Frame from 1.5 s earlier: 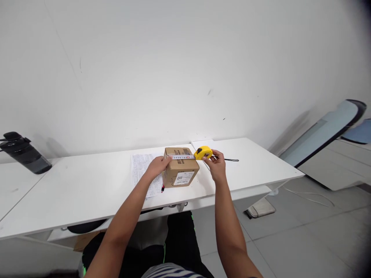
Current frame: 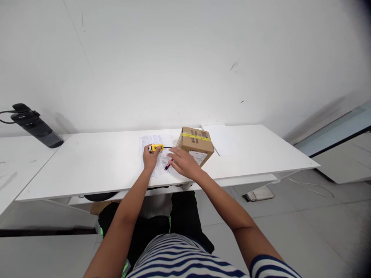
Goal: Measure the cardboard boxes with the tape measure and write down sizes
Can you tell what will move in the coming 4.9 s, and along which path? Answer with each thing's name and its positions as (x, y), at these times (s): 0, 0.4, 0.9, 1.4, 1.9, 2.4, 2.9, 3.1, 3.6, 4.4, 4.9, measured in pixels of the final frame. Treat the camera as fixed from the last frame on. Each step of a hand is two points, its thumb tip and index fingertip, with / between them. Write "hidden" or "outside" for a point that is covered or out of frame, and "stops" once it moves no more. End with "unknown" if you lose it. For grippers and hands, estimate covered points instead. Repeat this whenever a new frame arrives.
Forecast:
yellow tape measure: (155, 148) (153, 147) (155, 148) (155, 149) (156, 150) (156, 149) (156, 149) (155, 150) (155, 149) (151, 148) (185, 172)
cardboard box with yellow tape: (195, 146) (202, 140) stops
red and black pen: (169, 164) (173, 165) (184, 158) (180, 160) (180, 161) (181, 160) (181, 160) (181, 160) (181, 160) (170, 163) (167, 162)
left hand: (159, 146)/(152, 145) (157, 146)/(150, 144) (158, 147)/(152, 144) (160, 148)/(153, 144) (160, 149)/(153, 145) (160, 149)/(154, 145) (160, 149)/(153, 145) (160, 149)/(153, 145) (160, 148)/(153, 144) (154, 146)/(147, 143) (185, 168)/(184, 161)
right hand: (169, 161)/(166, 156) (179, 157)/(174, 157) (176, 159)/(175, 161) (173, 164)/(174, 165) (173, 165)/(174, 166) (174, 165)/(175, 166) (174, 166)/(175, 166) (174, 165)/(175, 166) (175, 165)/(176, 166) (173, 163)/(176, 152) (179, 174)/(186, 162)

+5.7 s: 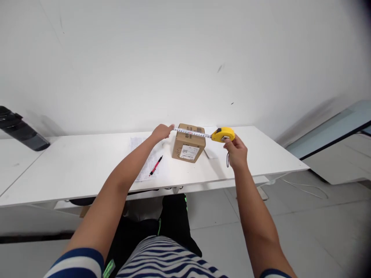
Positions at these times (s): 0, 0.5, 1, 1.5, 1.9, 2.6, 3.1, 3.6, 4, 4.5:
yellow tape measure: (223, 135) (219, 141) (184, 146) (192, 145) (194, 140) (196, 151) (196, 155) (199, 158) (199, 159) (202, 155)
cardboard box with yellow tape: (189, 143) (189, 143) (189, 143) (189, 143) (189, 143) (189, 143) (189, 143) (189, 143) (189, 143) (176, 149)
left hand: (175, 125)/(168, 136) (178, 121)/(172, 132) (198, 124)/(193, 124) (194, 124)/(188, 130) (194, 124)/(189, 131) (196, 124)/(191, 130) (196, 125)/(191, 131) (196, 126)/(192, 133) (196, 126)/(192, 133) (172, 121)/(173, 132)
right hand: (225, 140)/(226, 133) (219, 147)/(226, 143) (180, 150)/(187, 149) (186, 147)/(196, 143) (190, 144)/(199, 136) (191, 157)/(202, 147) (191, 159)/(201, 150) (191, 161)/(201, 153) (191, 162)/(202, 154) (200, 156)/(204, 151)

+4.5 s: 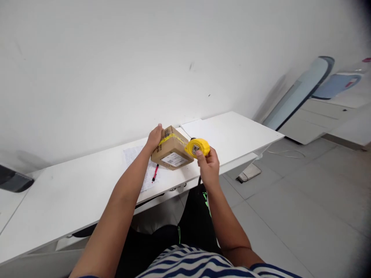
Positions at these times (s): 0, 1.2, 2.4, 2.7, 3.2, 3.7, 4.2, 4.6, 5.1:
yellow tape measure: (198, 148) (158, 146) (178, 144) (198, 134) (207, 127) (204, 134) (207, 134) (210, 162) (139, 195)
cardboard box with yellow tape: (172, 149) (171, 157) (186, 152) stops
right hand: (197, 149)/(199, 144) (162, 147)/(156, 140) (182, 145)/(174, 141) (202, 138)/(194, 132) (212, 130)/(206, 124) (211, 137)/(202, 127) (211, 137)/(204, 128) (211, 168)/(214, 151) (161, 183)/(155, 176)

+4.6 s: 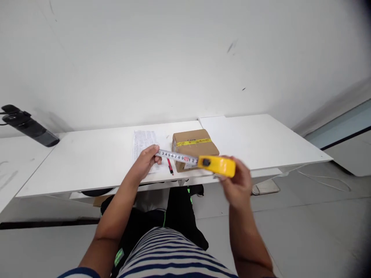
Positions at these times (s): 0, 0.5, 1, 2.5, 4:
yellow tape measure: (217, 165) (138, 176) (146, 155) stops
red and black pen: (170, 165) (165, 157) (170, 152) (174, 164) (175, 164)
left hand: (162, 146)/(159, 156) (135, 163)/(141, 166) (144, 147)/(144, 146) (144, 148)/(146, 149) (145, 148)/(146, 149)
right hand: (216, 172)/(226, 155) (161, 171)/(156, 163) (164, 152)/(164, 151) (163, 163)/(164, 169) (165, 161)/(168, 169)

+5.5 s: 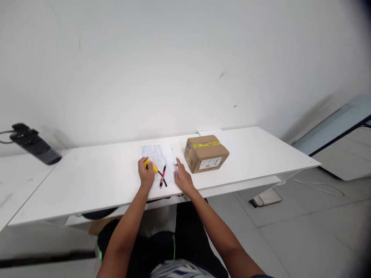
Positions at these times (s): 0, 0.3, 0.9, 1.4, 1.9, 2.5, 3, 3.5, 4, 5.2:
yellow tape measure: (151, 167) (177, 169) (232, 161) (228, 136) (227, 137) (216, 141) (215, 141) (208, 150) (200, 183) (203, 165)
cardboard box with yellow tape: (206, 154) (206, 154) (206, 154) (206, 154) (206, 154) (193, 154) stops
left hand: (149, 161)/(149, 159) (174, 161)/(163, 147) (213, 157)/(198, 147) (192, 143)/(180, 142) (194, 142)/(184, 141) (181, 140)/(175, 140) (180, 144)/(175, 145) (177, 139)/(176, 144) (211, 144)/(213, 130) (206, 134)/(204, 133)
right hand: (174, 174)/(174, 160) (175, 189)/(191, 159) (243, 160)/(245, 150) (233, 127)/(229, 134) (232, 130)/(229, 137) (222, 132)/(220, 141) (222, 132)/(218, 141) (209, 155)/(211, 145) (203, 188)/(200, 176) (202, 169)/(207, 161)

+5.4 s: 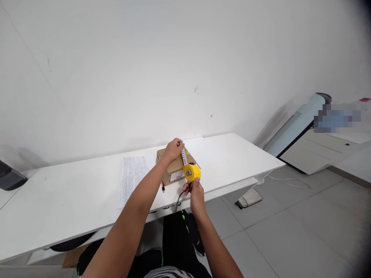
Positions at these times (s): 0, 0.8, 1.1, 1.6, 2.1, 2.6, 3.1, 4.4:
yellow tape measure: (192, 173) (184, 174) (183, 171) (188, 164) (185, 162) (188, 165) (189, 169) (201, 167)
cardboard box with yellow tape: (176, 165) (170, 163) (170, 162) (169, 163) (168, 163) (169, 163) (170, 165) (173, 164)
left hand: (184, 144)/(183, 144) (173, 143)/(172, 144) (172, 142)/(170, 142) (171, 142)/(166, 138) (167, 141)/(165, 137) (169, 143)/(170, 145) (170, 141)/(173, 142) (168, 185)/(153, 161)
right hand: (198, 177)/(187, 184) (194, 174)/(190, 171) (182, 181)/(188, 171) (185, 169)/(192, 177) (182, 165)/(188, 173) (186, 169)/(191, 177) (186, 174)/(188, 175) (199, 172)/(192, 168)

